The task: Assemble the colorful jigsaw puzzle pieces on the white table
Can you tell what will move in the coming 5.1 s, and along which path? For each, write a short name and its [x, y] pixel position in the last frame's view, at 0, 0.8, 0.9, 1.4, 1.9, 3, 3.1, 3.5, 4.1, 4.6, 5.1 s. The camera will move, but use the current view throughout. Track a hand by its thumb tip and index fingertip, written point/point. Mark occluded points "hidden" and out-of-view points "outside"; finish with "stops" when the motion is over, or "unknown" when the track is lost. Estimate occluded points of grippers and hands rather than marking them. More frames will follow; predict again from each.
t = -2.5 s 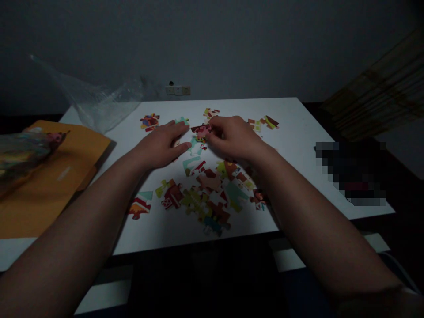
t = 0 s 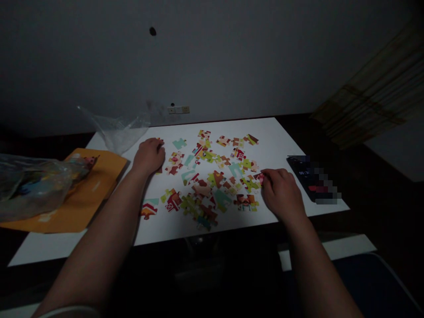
blue and green puzzle piece: [205, 221] [205, 221] [205, 221] [205, 221] [205, 221] [205, 221] [205, 221] [206, 218] [213, 212] [199, 162] [201, 163]
right hand: [265, 178]/[261, 173] [266, 178]/[261, 173] [266, 178]/[261, 174] [265, 176]/[260, 174] [266, 177]/[261, 174] [217, 186]/[211, 176] [216, 186]/[210, 177] [209, 220]/[199, 209] [218, 219]/[208, 218] [202, 163]/[199, 166] [208, 167]/[203, 169]

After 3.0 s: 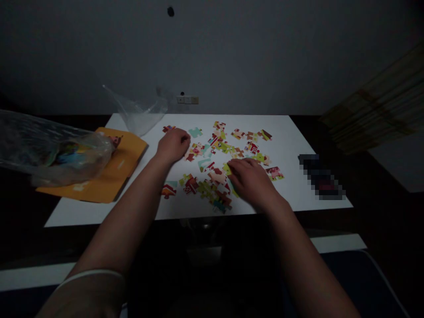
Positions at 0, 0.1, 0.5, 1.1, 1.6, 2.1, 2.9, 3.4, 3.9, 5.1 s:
blue and green puzzle piece: [221, 204] [221, 204] [221, 202] [230, 196] [215, 151] [216, 152] [224, 159] [220, 159] [216, 153] hidden
yellow and pink puzzle piece: [196, 148] [196, 148] [196, 148] [196, 148] [196, 148] [196, 148] [194, 152] [164, 129] [168, 131] [179, 128]
left hand: [188, 141]/[191, 140] [188, 138]/[190, 139] [182, 135]/[183, 128] [189, 140]/[186, 132] [166, 132]/[173, 126] [164, 131]/[165, 123] [198, 160]/[199, 149] [167, 136]/[164, 124] [168, 142]/[167, 129] [180, 133]/[181, 125]
right hand: [231, 174]/[226, 165] [230, 174]/[224, 166] [225, 203]/[217, 193] [236, 202]/[229, 200] [219, 152]/[215, 154] [223, 156]/[218, 157] [225, 163]/[219, 161] [219, 162]/[217, 161] [221, 156]/[214, 154] [197, 160]/[185, 159]

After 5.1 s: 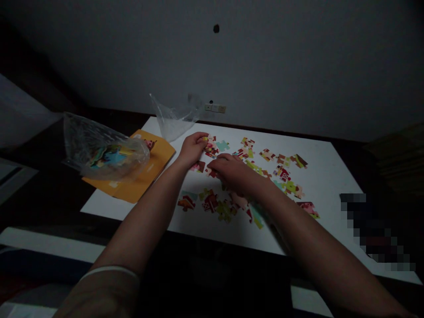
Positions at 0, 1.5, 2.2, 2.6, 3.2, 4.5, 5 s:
yellow and pink puzzle piece: [208, 140] [229, 158] [229, 158] [229, 158] [228, 155] [230, 156] [224, 147]
brown and peach puzzle piece: [212, 171] [241, 157] [241, 158] [241, 158] [234, 167] [233, 167] [242, 154]
left hand: [207, 143]/[210, 136] [231, 153]/[227, 149] [234, 154]/[228, 152] [232, 153]/[227, 152] [231, 147]/[225, 145] [232, 154]/[232, 148] [227, 149]/[225, 143]
right hand: [220, 174]/[208, 170] [245, 155]/[251, 152] [245, 154]/[250, 154] [245, 155]/[250, 154] [236, 164]/[241, 160] [237, 165]/[241, 154] [250, 152]/[255, 147]

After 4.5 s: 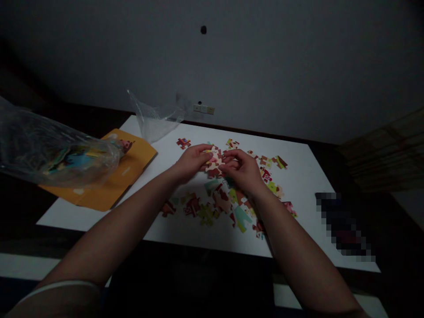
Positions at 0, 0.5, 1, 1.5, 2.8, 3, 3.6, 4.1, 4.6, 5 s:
yellow and pink puzzle piece: [213, 158] [207, 149] [208, 145] [208, 147] [210, 154] stops
brown and peach puzzle piece: [216, 170] [225, 157] [216, 163] [228, 155] [224, 155] stops
left hand: [215, 157]/[216, 150] [211, 152]/[209, 146] [216, 150]/[209, 143] [216, 151]/[211, 143] [218, 157]/[215, 152] [217, 157]/[215, 152] [210, 141]/[213, 149] [200, 139]/[214, 145] [201, 136]/[213, 146] [211, 145]/[208, 149]
right hand: [219, 167]/[224, 157] [233, 155]/[238, 150] [217, 170]/[219, 168] [223, 161]/[223, 168] [225, 156]/[224, 168] [226, 157]/[223, 169] [239, 146]/[233, 164] [248, 140]/[236, 160] [245, 143]/[235, 162] [244, 144]/[233, 164]

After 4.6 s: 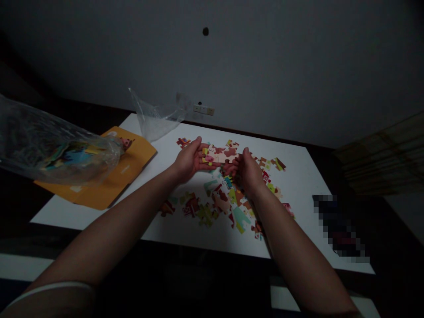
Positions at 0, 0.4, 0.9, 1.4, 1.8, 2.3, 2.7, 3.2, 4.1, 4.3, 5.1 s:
yellow and pink puzzle piece: [207, 155] [208, 154] [207, 152] [199, 144] [193, 138] [198, 141] [200, 144] [200, 145] [204, 149] [209, 154] [211, 157]
brown and peach puzzle piece: [223, 155] [223, 155] [222, 155] [215, 148] [208, 139] [213, 144] [216, 148] [216, 149] [217, 155] [222, 162] [225, 166]
peach puzzle piece with dark red tips: [221, 201] [221, 201] [221, 201] [221, 201] [221, 201] [221, 201] [221, 201] [220, 196] [235, 154] [238, 149] [232, 152]
left hand: [202, 136]/[214, 146] [211, 145]/[208, 149] [218, 157]/[213, 154] [211, 150]/[203, 141] [203, 143]/[195, 136] [207, 147]/[200, 139] [210, 151]/[203, 142] [209, 152]/[205, 143] [214, 158]/[207, 149] [219, 165]/[211, 155] [222, 169]/[215, 162]
right hand: [245, 144]/[235, 163] [244, 145]/[233, 165] [244, 145]/[232, 164] [251, 142]/[236, 156] [286, 139]/[274, 150] [239, 150]/[239, 160] [233, 182]/[231, 180] [225, 209]/[221, 197] [237, 153]/[237, 156] [240, 148]/[243, 152] [234, 152]/[240, 157]

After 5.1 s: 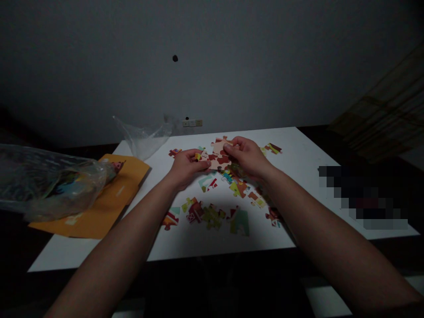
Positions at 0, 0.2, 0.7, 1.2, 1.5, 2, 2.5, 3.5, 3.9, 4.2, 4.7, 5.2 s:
yellow and pink puzzle piece: [202, 157] [202, 157] [203, 157] [203, 158] [201, 159] [200, 158] [199, 158] [191, 153] stops
brown and peach puzzle piece: [217, 162] [217, 162] [218, 164] [218, 165] [217, 165] [216, 164] [215, 164] [206, 155] [203, 151] [204, 148] stops
peach puzzle piece with dark red tips: [221, 147] [220, 147] [222, 149] [221, 149] [220, 151] [219, 150] [218, 151] [216, 166] [218, 158] [218, 155] [215, 156] [215, 156]
left hand: [215, 165]/[208, 161] [215, 165]/[208, 161] [215, 166]/[209, 162] [214, 163]/[210, 162] [214, 164]/[211, 163] [213, 162]/[212, 160] [214, 160]/[212, 161] [205, 151]/[203, 152] [201, 147]/[198, 147] [202, 144]/[199, 143] [208, 149]/[204, 145] [208, 151]/[203, 144]
right hand: [220, 145]/[230, 150] [219, 146]/[231, 151] [220, 148]/[229, 152] [218, 147]/[230, 153] [217, 148]/[229, 153] [217, 149]/[229, 153] [216, 149]/[229, 152] [219, 164]/[216, 161] [216, 168]/[213, 147] [210, 157]/[213, 158] [207, 165]/[213, 157] [207, 166]/[215, 158]

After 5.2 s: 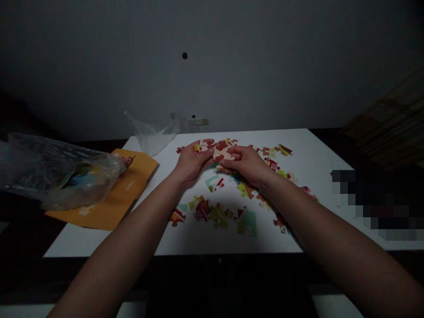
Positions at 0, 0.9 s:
right hand: [217, 164]/[224, 157] [223, 155]/[224, 149]

